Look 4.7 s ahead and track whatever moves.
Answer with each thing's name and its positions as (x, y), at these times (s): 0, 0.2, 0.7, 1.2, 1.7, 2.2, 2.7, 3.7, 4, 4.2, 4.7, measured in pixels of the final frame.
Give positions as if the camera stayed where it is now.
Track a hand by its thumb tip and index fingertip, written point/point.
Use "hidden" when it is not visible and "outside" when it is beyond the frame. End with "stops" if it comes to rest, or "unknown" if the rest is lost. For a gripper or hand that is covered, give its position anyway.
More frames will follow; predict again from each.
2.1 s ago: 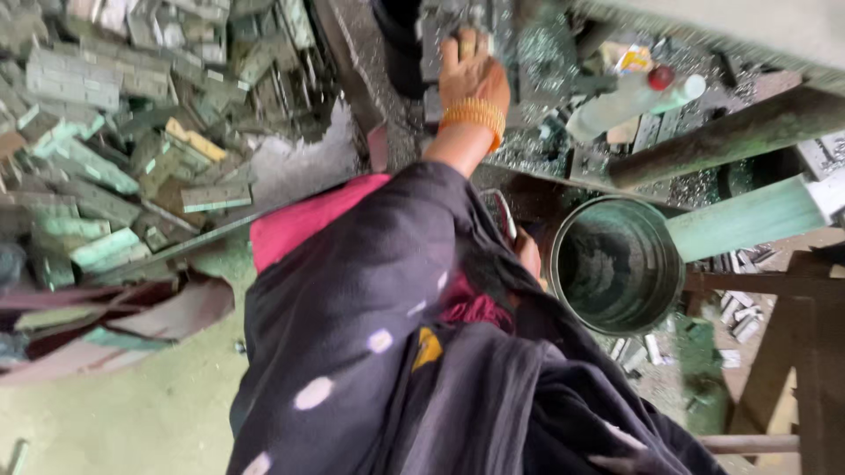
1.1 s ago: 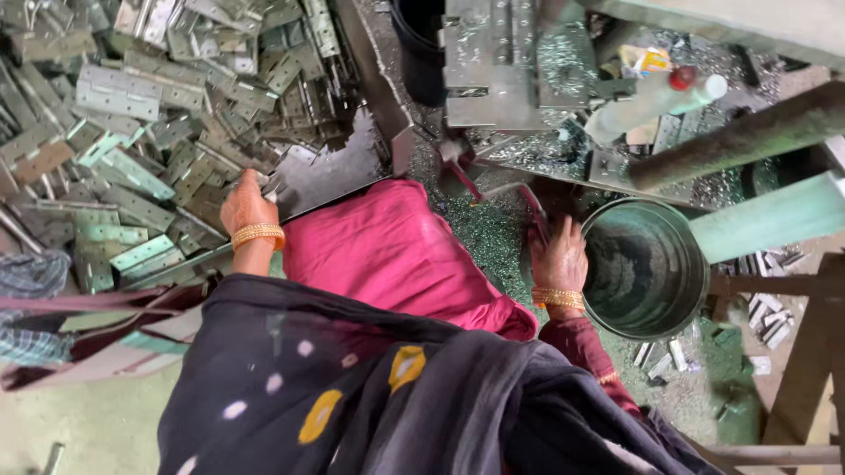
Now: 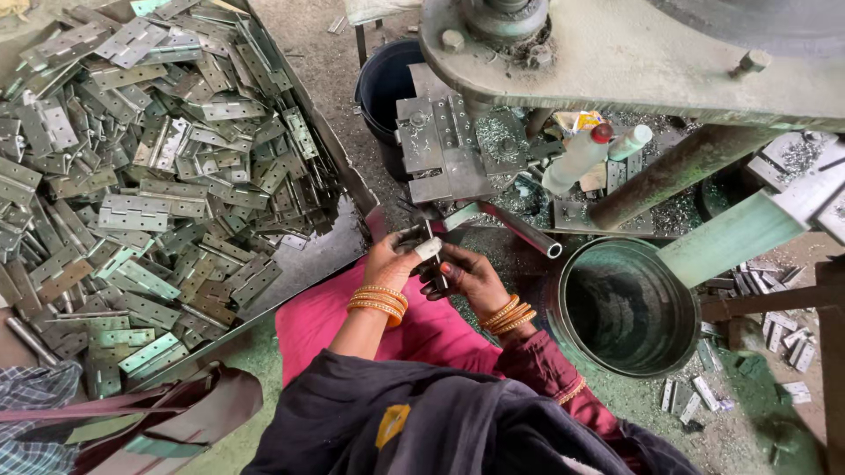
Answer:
bent metal lever with red handle: (486, 208) (486, 208) (491, 226) (495, 241) (492, 266) (493, 262) (500, 254) (501, 257) (496, 253) (498, 260) (499, 264)
steel hinge with holes: (430, 257) (431, 257) (449, 211) (461, 176) (458, 169) (453, 156) (450, 133) (467, 165) (458, 168) (463, 154) (463, 148)
left hand: (433, 244)/(424, 233) (426, 244)/(424, 234) (436, 192)/(434, 183) (470, 208)/(464, 201) (468, 195)/(458, 184) (467, 184)/(462, 179) (461, 171)/(457, 156) (481, 187)/(472, 184) (477, 200)/(467, 196) (481, 187)/(472, 184) (474, 176)/(468, 175)
right hand: (445, 266)/(431, 247) (448, 269)/(436, 248) (481, 225)/(496, 177) (510, 279)/(525, 262) (499, 298)/(512, 300) (507, 301)/(515, 298) (514, 305)/(522, 304) (513, 291)/(527, 286) (515, 293)/(531, 285) (506, 294)/(518, 292) (506, 298)/(515, 296)

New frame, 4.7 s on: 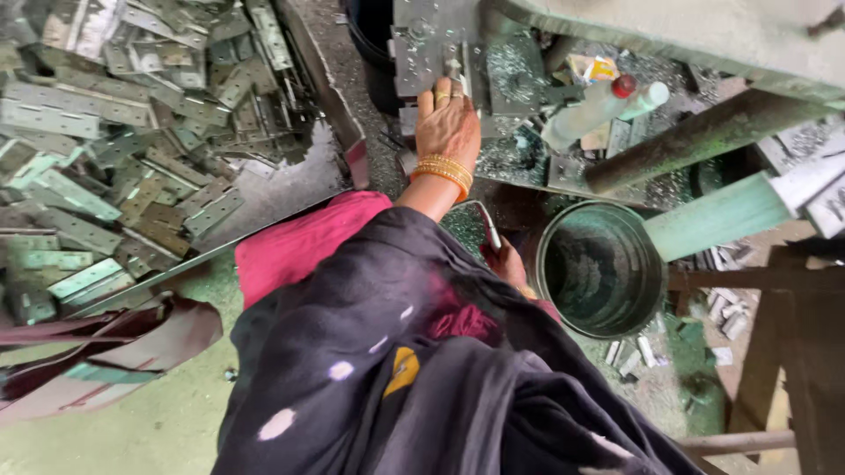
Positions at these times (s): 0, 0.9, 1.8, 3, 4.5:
steel hinge with holes: (456, 66) (448, 27) (455, 27) (455, 27) hidden
steel hinge with holes: (210, 210) (210, 210) (215, 208) (459, 92) (445, 69)
left hand: (467, 102)/(459, 101) (462, 86)/(456, 74) (203, 216)/(185, 200) (475, 123)/(462, 116) (456, 100)/(449, 87)
right hand: (484, 242)/(493, 240) (486, 238)/(500, 229) (487, 246)/(498, 237) (501, 240)/(516, 234) (482, 248)/(496, 245)

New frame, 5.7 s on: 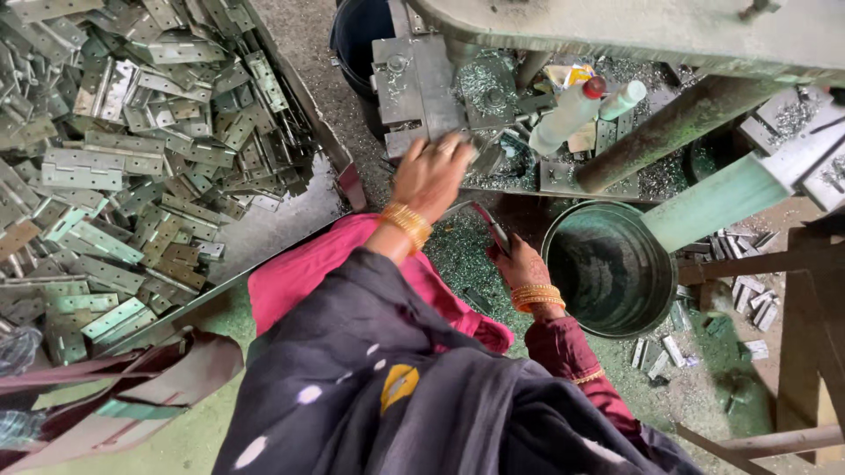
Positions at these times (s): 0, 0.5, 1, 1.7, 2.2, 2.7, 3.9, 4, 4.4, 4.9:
bent metal lever with red handle: (475, 206) (477, 205) (474, 210) (470, 212) (475, 209) (482, 210) (466, 163) (469, 173) (476, 200) (473, 205)
steel hinge with holes: (478, 158) (449, 127) (440, 104) (430, 77) (432, 60) (432, 68) (432, 68) (432, 68) (432, 68) hidden
steel hinge with holes: hidden hidden hidden hidden hidden (214, 225) (405, 212) (430, 175) (439, 127) (432, 107)
left hand: (459, 157)/(470, 141) (454, 161)/(443, 150) (455, 130)/(443, 124) (446, 114)/(436, 103) (450, 102)/(445, 95) (241, 228)/(222, 219) (391, 210)/(396, 188) (413, 179)/(415, 161) (455, 160)/(439, 140) (450, 137)/(432, 120)
right hand: (488, 250)/(503, 245) (491, 245)/(510, 235) (486, 248)/(493, 243) (480, 249)/(492, 242) (484, 249)/(497, 241) (491, 255)/(511, 248) (417, 227)/(421, 197) (455, 197)/(464, 160) (501, 249)/(515, 231) (493, 253)/(507, 247)

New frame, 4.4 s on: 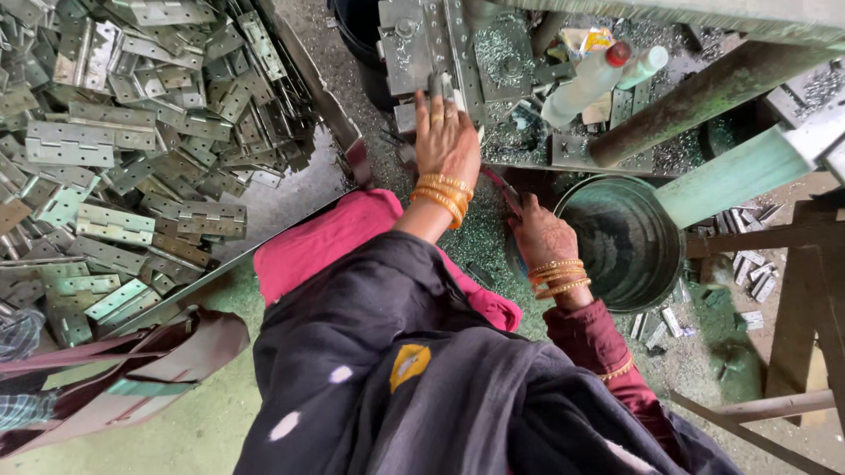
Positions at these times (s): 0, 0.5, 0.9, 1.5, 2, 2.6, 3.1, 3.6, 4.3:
bent metal lever with red handle: (488, 173) (485, 179) (492, 186) (486, 191) (489, 180) (488, 181) (484, 187) (481, 192) (486, 186)
steel hinge with holes: (453, 95) (447, 73) (453, 65) (453, 51) (451, 15) (464, 66) (450, 63) (448, 59) (441, 43)
left hand: (469, 130)/(453, 109) (464, 105)/(446, 88) (470, 99)/(455, 84) (465, 82)/(452, 58) (470, 57)/(460, 33) (481, 80)/(471, 79) (466, 103)/(454, 101) (464, 95)/(452, 96) (452, 84)/(442, 83)
right hand: (514, 223)/(529, 204) (504, 228)/(519, 222) (504, 235)/(518, 229) (503, 229)/(514, 227) (495, 230)/(505, 228) (499, 218)/(512, 218) (496, 226)/(509, 224) (495, 232)/(504, 227) (506, 236)/(516, 233)

